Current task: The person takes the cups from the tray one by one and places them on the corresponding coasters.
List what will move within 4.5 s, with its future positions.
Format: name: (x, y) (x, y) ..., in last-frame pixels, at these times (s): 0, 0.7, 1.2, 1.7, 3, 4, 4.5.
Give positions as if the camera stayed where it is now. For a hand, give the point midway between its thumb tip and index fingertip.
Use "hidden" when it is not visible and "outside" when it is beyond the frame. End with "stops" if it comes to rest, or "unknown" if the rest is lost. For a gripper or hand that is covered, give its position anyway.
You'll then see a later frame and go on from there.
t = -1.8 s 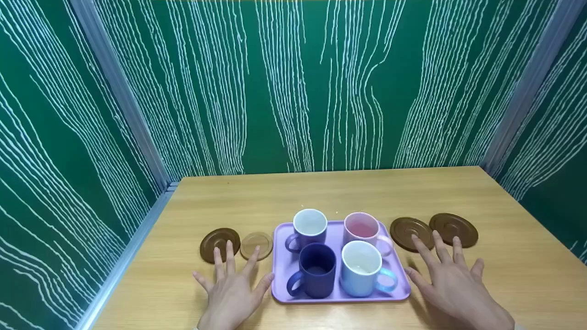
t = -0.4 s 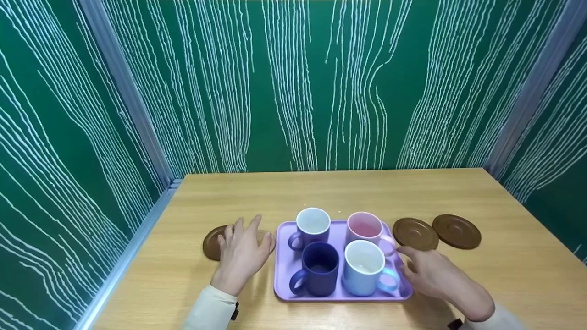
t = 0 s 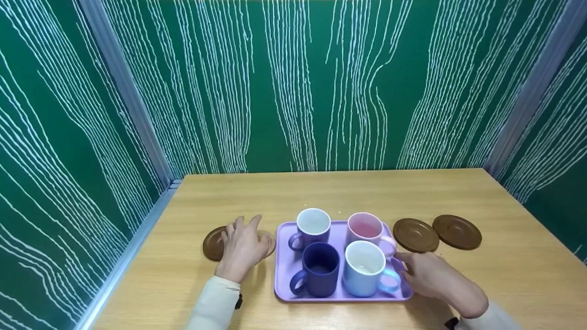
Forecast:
small light wooden coaster: (260, 244) (260, 243) (259, 243) (260, 243) (261, 238) (267, 224) (269, 218)
left hand: (275, 223) (280, 229) (277, 240) (279, 240) (283, 233) (285, 219) (286, 215)
right hand: (407, 264) (412, 279) stops

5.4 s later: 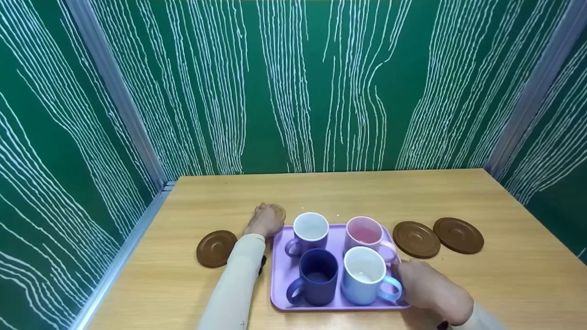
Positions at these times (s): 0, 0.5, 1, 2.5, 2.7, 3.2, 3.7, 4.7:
small light wooden coaster: (271, 214) (280, 213) (285, 213) stops
left hand: (291, 215) (296, 212) (303, 212) (288, 203) (289, 208) (289, 226) (291, 245) (294, 265)

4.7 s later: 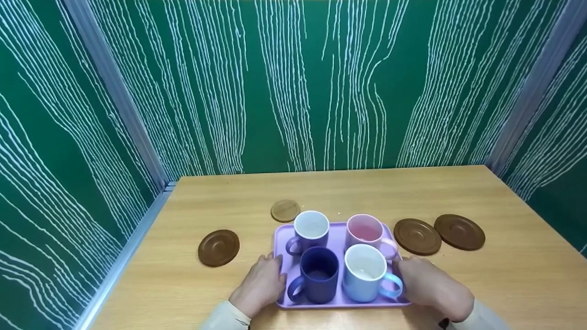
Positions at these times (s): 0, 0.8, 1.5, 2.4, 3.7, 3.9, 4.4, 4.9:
dark brown round coaster: (417, 237) (417, 237) (417, 237) (417, 237) (416, 236) (416, 235) (414, 233) (408, 224)
right hand: (412, 280) (413, 280) (415, 268) (421, 226) (417, 239) (417, 238) (415, 235) (409, 227)

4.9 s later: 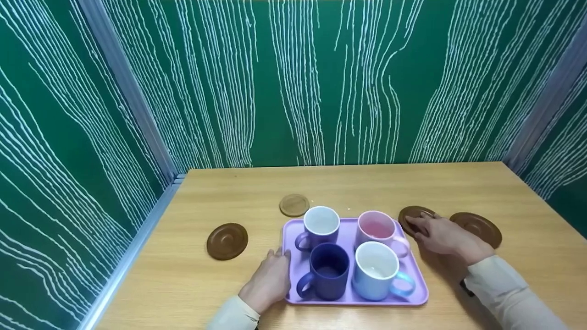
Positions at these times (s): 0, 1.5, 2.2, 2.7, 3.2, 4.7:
dark brown round coaster: (421, 222) (398, 205) (383, 202) (377, 201) stops
right hand: (422, 225) (403, 206) (387, 205) (382, 204) (381, 204) (414, 227)

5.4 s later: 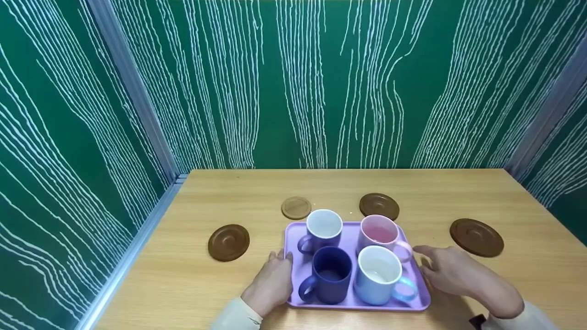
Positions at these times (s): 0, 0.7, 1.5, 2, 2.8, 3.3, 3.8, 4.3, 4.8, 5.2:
dark brown round coaster: (228, 242) (228, 242) (228, 242) (228, 242) (228, 242) (228, 242) (228, 241) (230, 239) (234, 232) (237, 225)
left hand: (300, 261) (300, 261) (300, 262) (301, 260) (278, 239) (265, 236) (258, 238) (258, 236) (261, 230) (263, 223)
right hand: (425, 257) (418, 270) (417, 267) (419, 267) (418, 267) (418, 266) (418, 266) (419, 267) (422, 271) (421, 272)

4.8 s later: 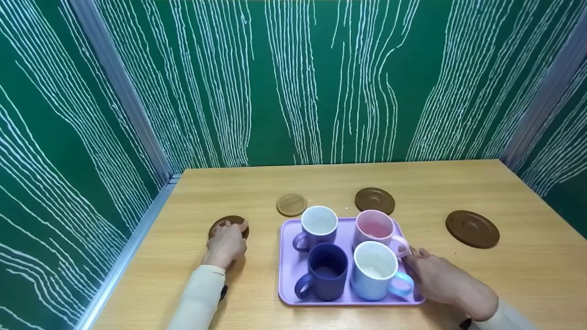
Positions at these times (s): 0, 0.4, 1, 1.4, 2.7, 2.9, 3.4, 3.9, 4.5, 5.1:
dark brown round coaster: (228, 232) (232, 224) (234, 215) (236, 210) (237, 206) stops
left hand: (256, 228) (258, 221) (261, 213) (264, 208) (264, 202) (264, 202) (267, 199) (274, 201) (289, 225) (301, 251)

